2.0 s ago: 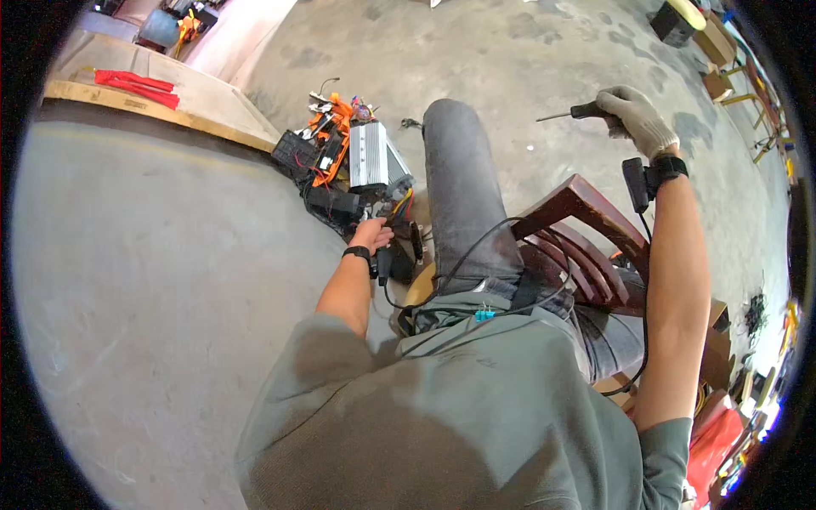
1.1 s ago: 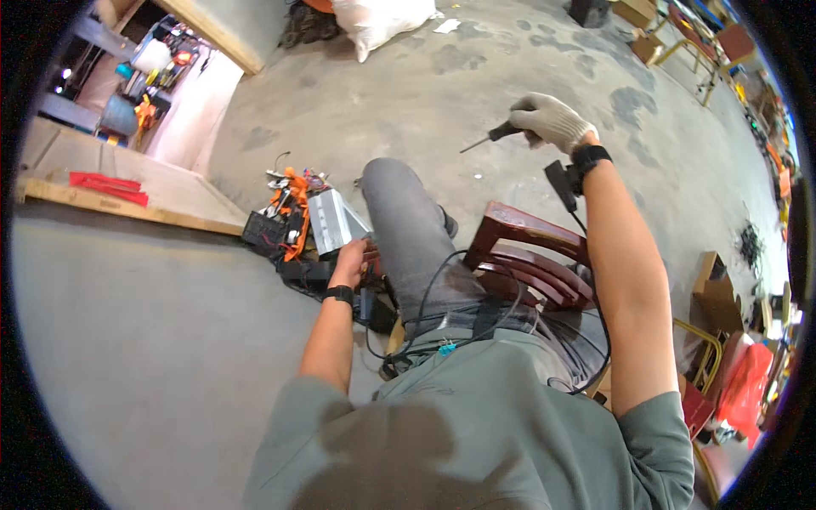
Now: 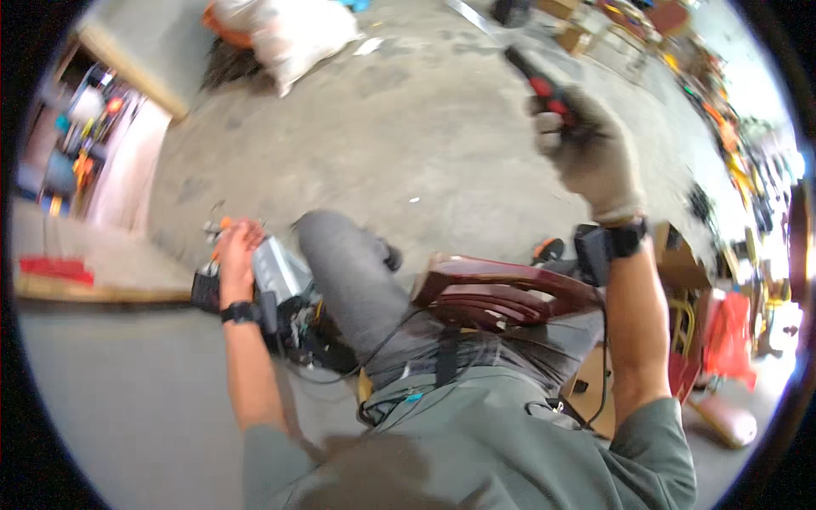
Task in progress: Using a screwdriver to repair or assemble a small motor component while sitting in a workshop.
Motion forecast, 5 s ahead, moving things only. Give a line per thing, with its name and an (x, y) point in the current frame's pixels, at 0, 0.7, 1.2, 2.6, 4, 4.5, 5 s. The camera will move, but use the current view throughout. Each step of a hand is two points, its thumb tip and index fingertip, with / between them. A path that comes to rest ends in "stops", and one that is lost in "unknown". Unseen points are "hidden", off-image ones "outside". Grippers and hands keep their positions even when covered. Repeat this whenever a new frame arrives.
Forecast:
screwdriver with black and red handle: (530, 74) (542, 45) (504, 85) (464, 88) hidden (440, 89) (456, 93)
left hand: (244, 223)/(248, 220) (622, 154)/(623, 138) (546, 155)/(549, 148) (533, 136)/(534, 130) (526, 140)/(520, 130) (541, 153)/(534, 132) (528, 141)/(537, 133)
right hand: (580, 90)/(545, 87) (527, 52)/(522, 73) (513, 95)/(504, 107) (491, 102)/(488, 97) (468, 107)/(456, 108) (455, 104)/(443, 109) (453, 99)/(439, 104)

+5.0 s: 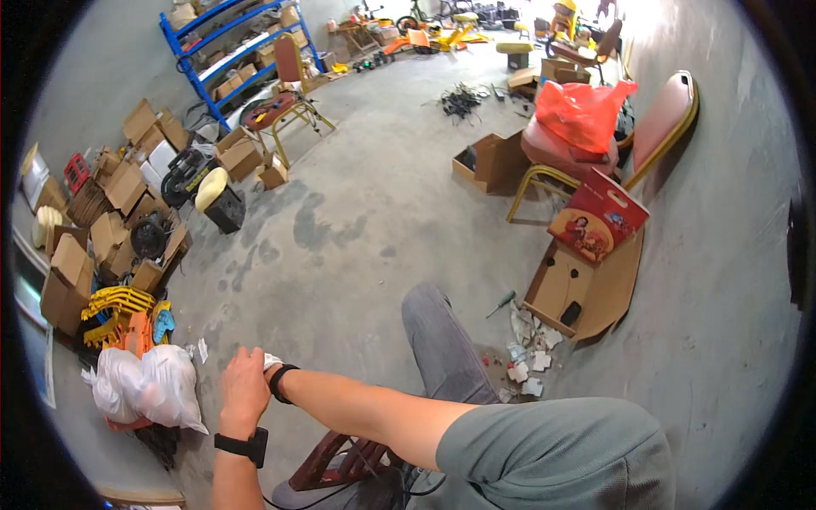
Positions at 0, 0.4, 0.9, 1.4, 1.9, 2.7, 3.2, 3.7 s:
screwdriver with black and red handle: (233, 365) (238, 359) (244, 350) (249, 350) (260, 335) stops
left hand: (258, 370)/(254, 362) (272, 367)/(268, 366) (273, 380)/(269, 387) (278, 379)/(275, 383) (282, 357)/(280, 360) (301, 368)/(293, 355) (292, 375)/(290, 362) (291, 371)/(287, 361)
right hand: (238, 369)/(239, 378) (237, 370)/(240, 379) (256, 364)/(249, 353) (255, 357)/(262, 352) (264, 331)/(271, 341) (265, 330)/(271, 345) (269, 331)/(268, 339) (269, 338)/(270, 348)

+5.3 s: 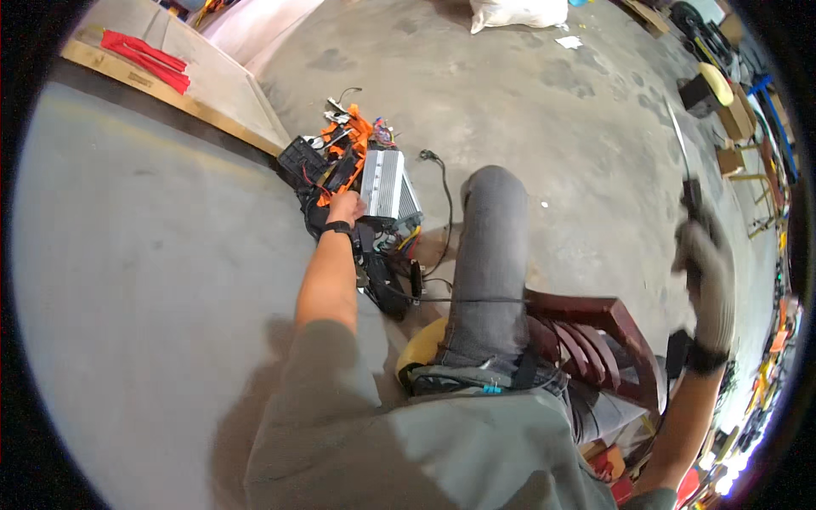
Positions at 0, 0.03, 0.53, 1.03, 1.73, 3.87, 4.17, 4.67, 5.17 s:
screwdriver with black and red handle: (691, 191) (684, 203) (666, 287) hidden hidden (703, 228) (697, 229) (698, 237) (693, 214)
black oval component with metal bracket and wire: (337, 136) (337, 136) (337, 136) (341, 135) (344, 135) (684, 198) (671, 203) (677, 212) (663, 211)
left hand: (357, 193)/(360, 196) (352, 191)/(355, 194) (325, 141)/(320, 138) (340, 145)/(328, 136) (344, 136)/(335, 136) (692, 182)/(695, 183) (670, 170)/(679, 184) (677, 174)/(685, 194) (681, 186)/(679, 209)
right hand: (697, 220)/(687, 202) (689, 236)/(681, 215) (655, 317)/(664, 302) (656, 305)/(674, 308) (660, 305)/(671, 308) (701, 238)/(693, 234) (697, 237)/(685, 234) (695, 245)/(684, 246) (697, 222)/(687, 213)

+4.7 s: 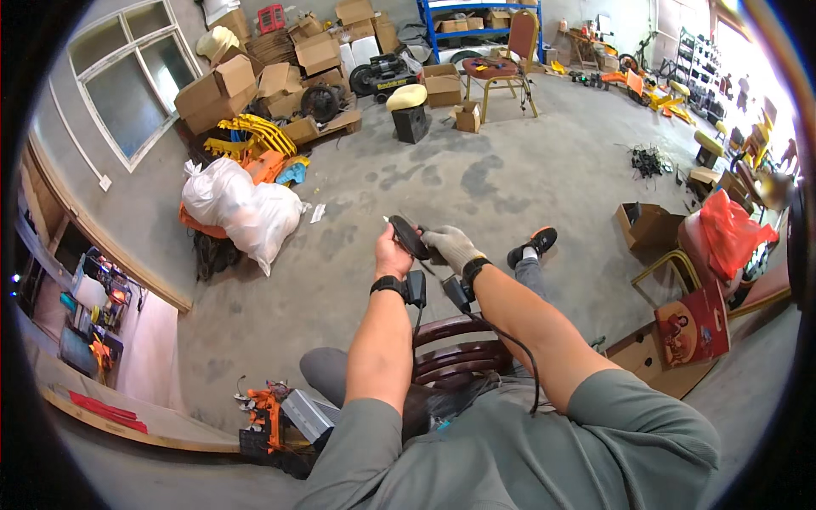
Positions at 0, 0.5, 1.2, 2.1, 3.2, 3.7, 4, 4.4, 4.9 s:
screwdriver with black and red handle: (422, 229) (415, 222) (430, 224) (442, 216) (428, 216) stops
black oval component with metal bracket and wire: (408, 237) (405, 248) (412, 229) (397, 238) (385, 246) stops
left hand: (386, 224)/(403, 222) (391, 226)/(411, 232) (399, 210)/(420, 212) (382, 222)/(392, 220) (368, 229)/(379, 232) stops
right hand: (425, 235)/(427, 243) (418, 222)/(416, 226) (434, 220)/(439, 218) (467, 204)/(466, 211) (453, 199)/(454, 206) (450, 197)/(451, 205) stops

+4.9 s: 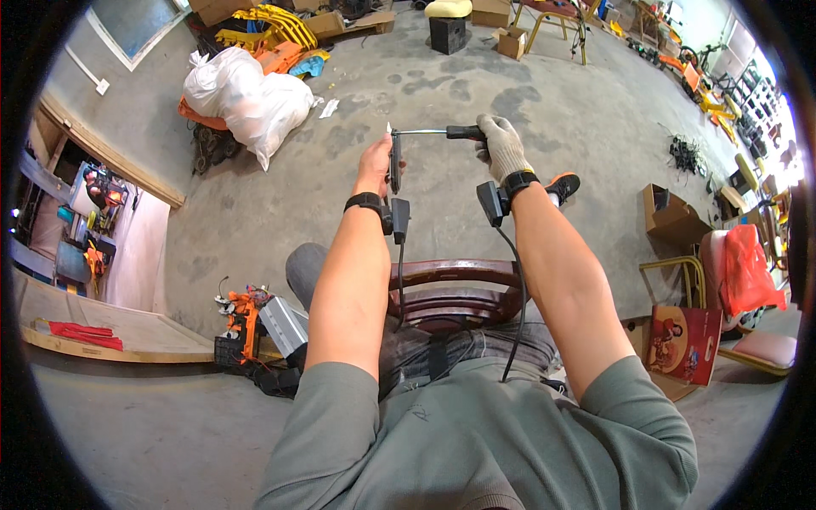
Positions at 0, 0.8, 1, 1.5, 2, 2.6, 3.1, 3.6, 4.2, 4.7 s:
screwdriver with black and red handle: (450, 131) (453, 136) (447, 141) (446, 142) (443, 144) stops
right hand: (483, 116)/(480, 122) (485, 120)/(485, 128) (477, 122)/(478, 130) (475, 123)/(478, 130) (472, 127)/(475, 138) (470, 124)/(467, 131) stops

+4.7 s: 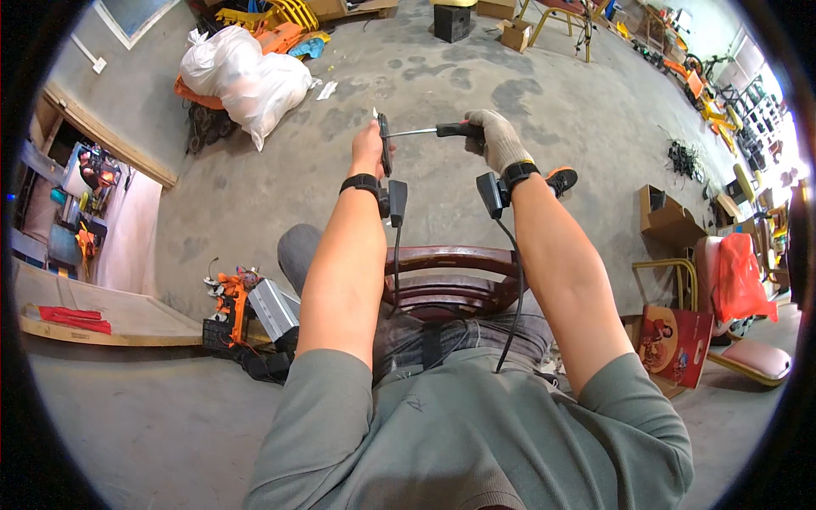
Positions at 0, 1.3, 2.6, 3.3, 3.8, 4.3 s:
right hand: (472, 112)/(469, 117) (468, 120)/(466, 125) (473, 115)/(468, 135) stops

